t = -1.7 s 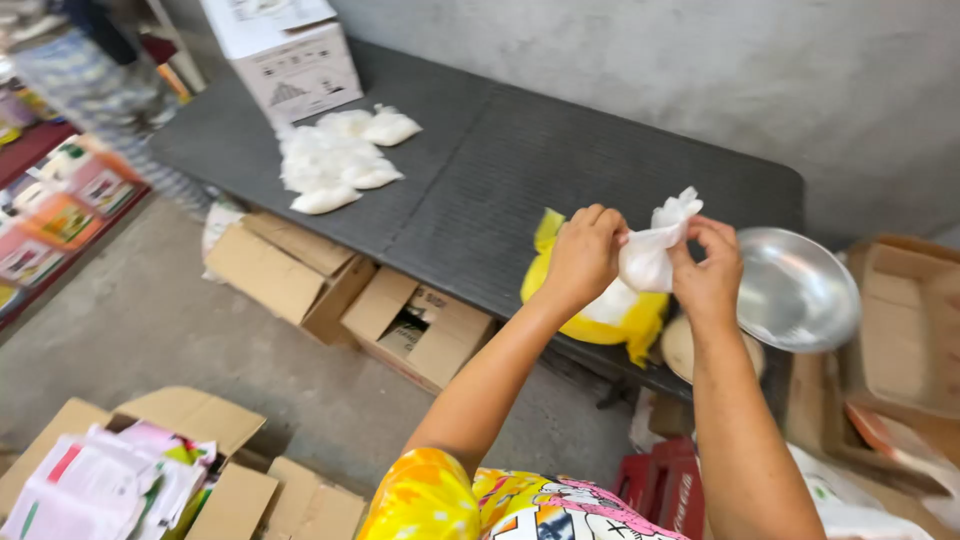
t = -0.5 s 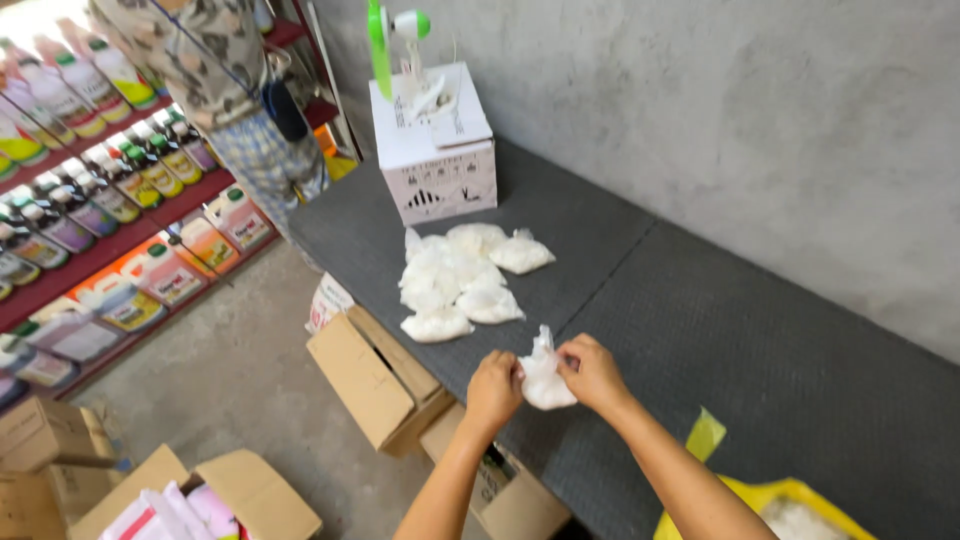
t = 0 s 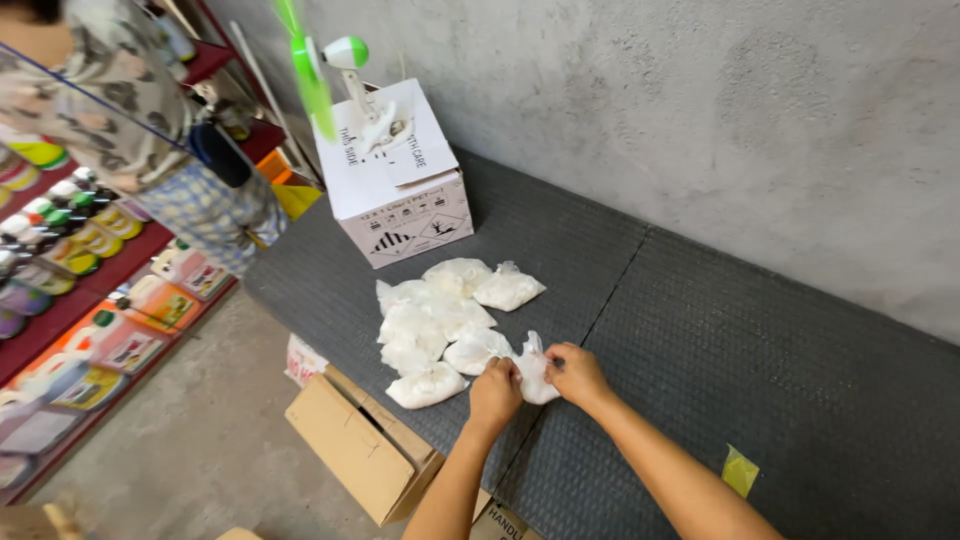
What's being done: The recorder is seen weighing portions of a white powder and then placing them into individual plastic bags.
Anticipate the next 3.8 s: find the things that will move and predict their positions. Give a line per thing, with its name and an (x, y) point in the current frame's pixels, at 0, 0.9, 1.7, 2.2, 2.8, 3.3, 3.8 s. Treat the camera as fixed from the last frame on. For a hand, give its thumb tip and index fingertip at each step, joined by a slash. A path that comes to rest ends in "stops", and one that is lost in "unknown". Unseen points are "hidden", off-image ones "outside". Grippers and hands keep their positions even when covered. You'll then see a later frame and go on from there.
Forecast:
small filled bag of white powder: (535, 375) (527, 335) (499, 349) stops
left hand: (516, 374)/(514, 375) (521, 336)/(514, 315) (599, 480)/(585, 424) outside outside outside outside
right hand: (545, 368)/(546, 360) (531, 338)/(545, 307) (606, 470)/(636, 431) outside outside outside outside

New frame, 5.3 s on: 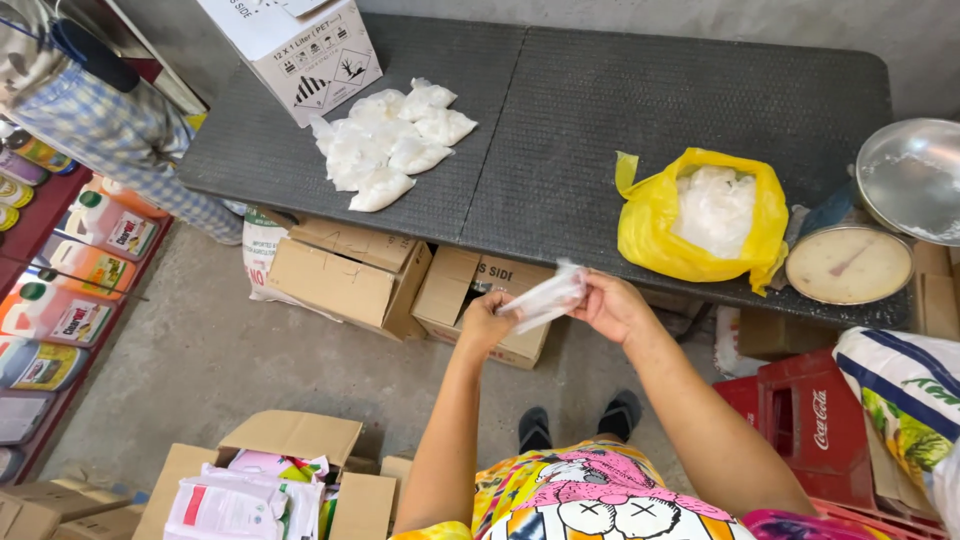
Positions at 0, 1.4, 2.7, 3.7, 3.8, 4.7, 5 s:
clear open plastic bag: (543, 300) (907, 243) (913, 204) outside stops
large white printed sack: (907, 413) (907, 413) (907, 413) (907, 413) outside outside outside
left hand: (521, 311)/(517, 306) (839, 228)/(875, 218) (886, 176)/(951, 157) outside outside outside outside
right hand: (583, 273)/(572, 273) outside (932, 243)/outside outside outside outside outside

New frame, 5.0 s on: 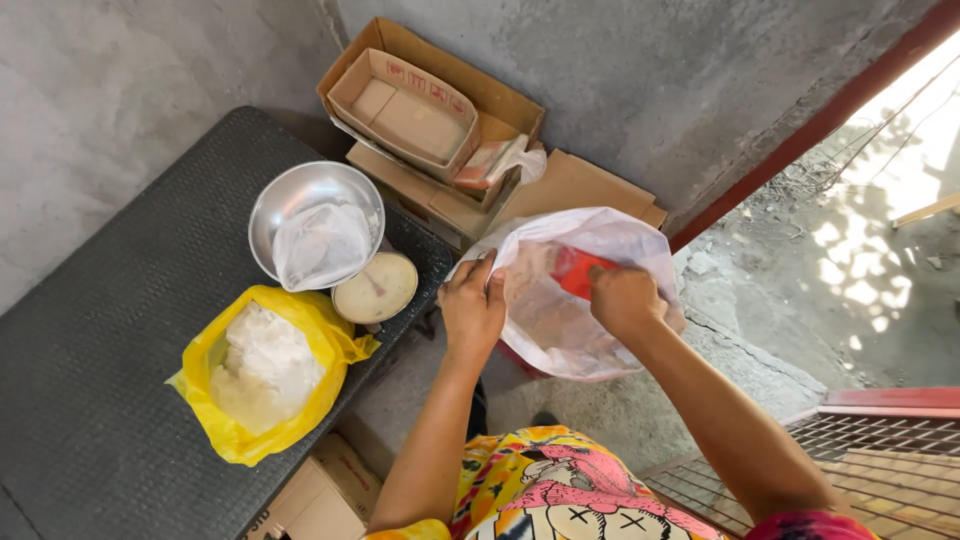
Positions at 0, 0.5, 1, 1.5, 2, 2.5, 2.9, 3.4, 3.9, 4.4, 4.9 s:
clear open plastic bag: (321, 245) (321, 245) (321, 245) (321, 245) (321, 245) (321, 245) (321, 245) (321, 245) (321, 245) (321, 245) (293, 256)
red plastic scoop: (579, 272) (600, 261) (538, 303) (544, 331) (555, 329) (549, 314) (547, 303) (550, 309) (602, 334) (478, 316) (288, 266)
large white printed sack: (578, 293) (606, 276) (562, 292) (560, 299) (556, 299) (560, 299) (559, 296) (562, 300) (559, 307) stops
left hand: (500, 274)/(495, 252) (571, 196)/(575, 195) (505, 278)/(481, 241) (485, 333)/(465, 293) (480, 324)/(463, 289) (495, 326)/(470, 291) (494, 328)/(468, 292) (505, 330)/(472, 295) (481, 327)/(464, 310) (289, 307)/(250, 288) (262, 248)/(262, 254)
right hand: (600, 289)/(601, 285) (612, 277)/(623, 269) (557, 310)/(571, 308) (562, 323)/(566, 312) (565, 330)/(578, 321) (561, 322)/(575, 313) (557, 312)/(573, 311) (563, 315)/(577, 303) (633, 344)/(644, 330) (514, 318)/(525, 303) (301, 267)/(319, 248)

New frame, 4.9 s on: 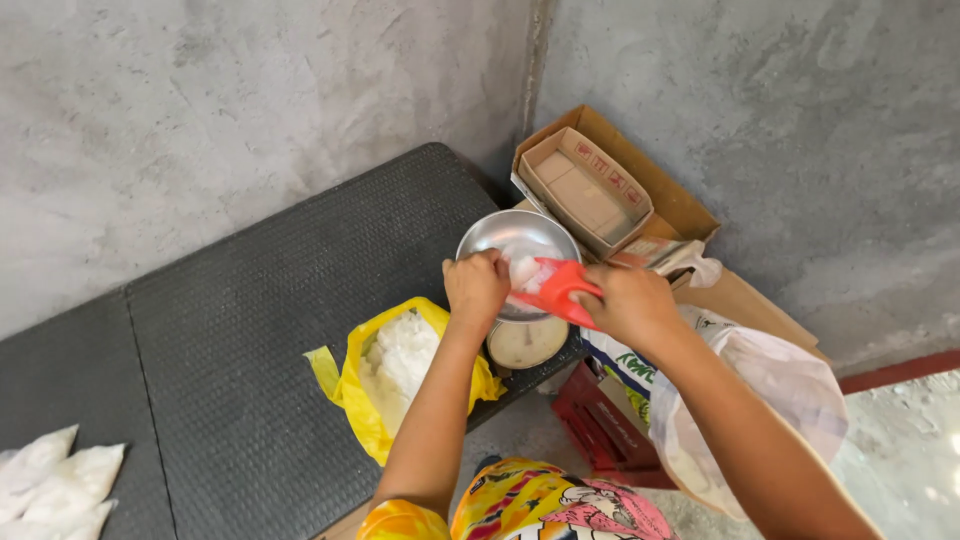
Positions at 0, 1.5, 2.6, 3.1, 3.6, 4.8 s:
red plastic scoop: (558, 289) (832, 451) (727, 419) (696, 425) (692, 409) (672, 367)
large white printed sack: (742, 408) (742, 408) (725, 411) (716, 408) (717, 406) (723, 416)
left hand: (506, 261)/(500, 265) (675, 401)/(661, 381) (683, 434)/(678, 408) (679, 435)/(671, 408) (683, 433)/(676, 405) (553, 351)/(547, 330)
right hand: (572, 295)/(589, 283) (877, 468)/(887, 462) (741, 428)/(753, 427) (705, 439)/(719, 442) (702, 421)/(712, 422) (706, 375)/(713, 363)

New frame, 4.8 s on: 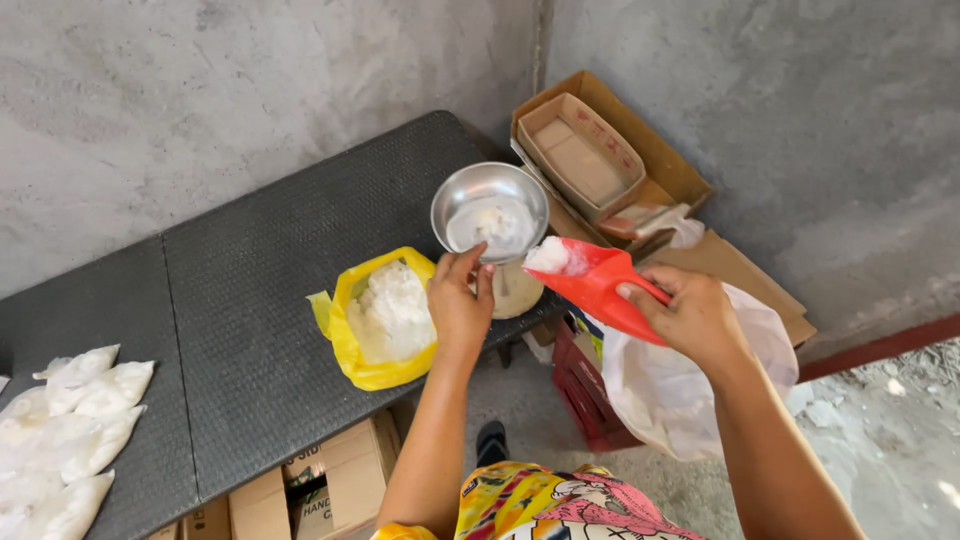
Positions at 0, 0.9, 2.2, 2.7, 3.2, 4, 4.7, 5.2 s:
red plastic scoop: (597, 285) (497, 200) (725, 380) (670, 351) (666, 364) (667, 354) (711, 377) (589, 283)
large white printed sack: (693, 372) (693, 372) (681, 352) stops
left hand: (489, 265)/(485, 245) (454, 220)/(460, 195) (627, 345)/(625, 320) (625, 346)/(628, 322) (627, 347)/(628, 321) (626, 352)/(627, 321) (624, 330)/(628, 309) (492, 246)/(499, 223)
right hand: (624, 290)/(636, 284) (521, 206)/(529, 205) (744, 400)/(757, 408) (682, 362)/(692, 366) (677, 375)/(691, 383) (672, 366)/(684, 374) (746, 397)/(754, 391) (623, 290)/(638, 284)

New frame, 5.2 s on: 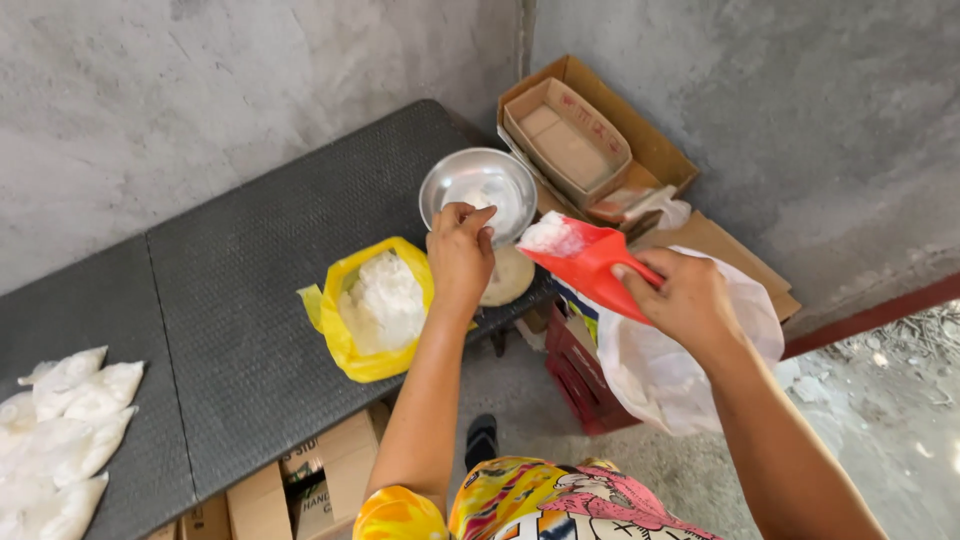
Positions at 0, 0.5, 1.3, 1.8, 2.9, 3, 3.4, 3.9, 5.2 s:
red plastic scoop: (586, 262) (481, 183) (526, 192) (725, 354) (665, 346) (656, 345) (642, 322) (668, 339) (485, 190)
large white printed sack: (682, 348) (682, 348) (682, 348) (682, 348) (677, 328) (676, 327) (681, 325) (689, 318) (630, 306)
left hand: (488, 230)/(494, 206) (453, 190)/(468, 169) (462, 174)/(462, 151) (624, 289)/(626, 270) (623, 311)/(627, 288) (624, 311)/(628, 289) (623, 313)/(626, 290) (624, 307)/(625, 284) (445, 210)/(455, 186)
right hand: (620, 268)/(634, 262) (493, 192)/(506, 188) (548, 206)/(564, 194) (763, 367)/(774, 366) (675, 359)/(689, 368) (664, 361)/(677, 370) (647, 335)/(655, 343) (689, 357)/(699, 357) (498, 194)/(498, 173)

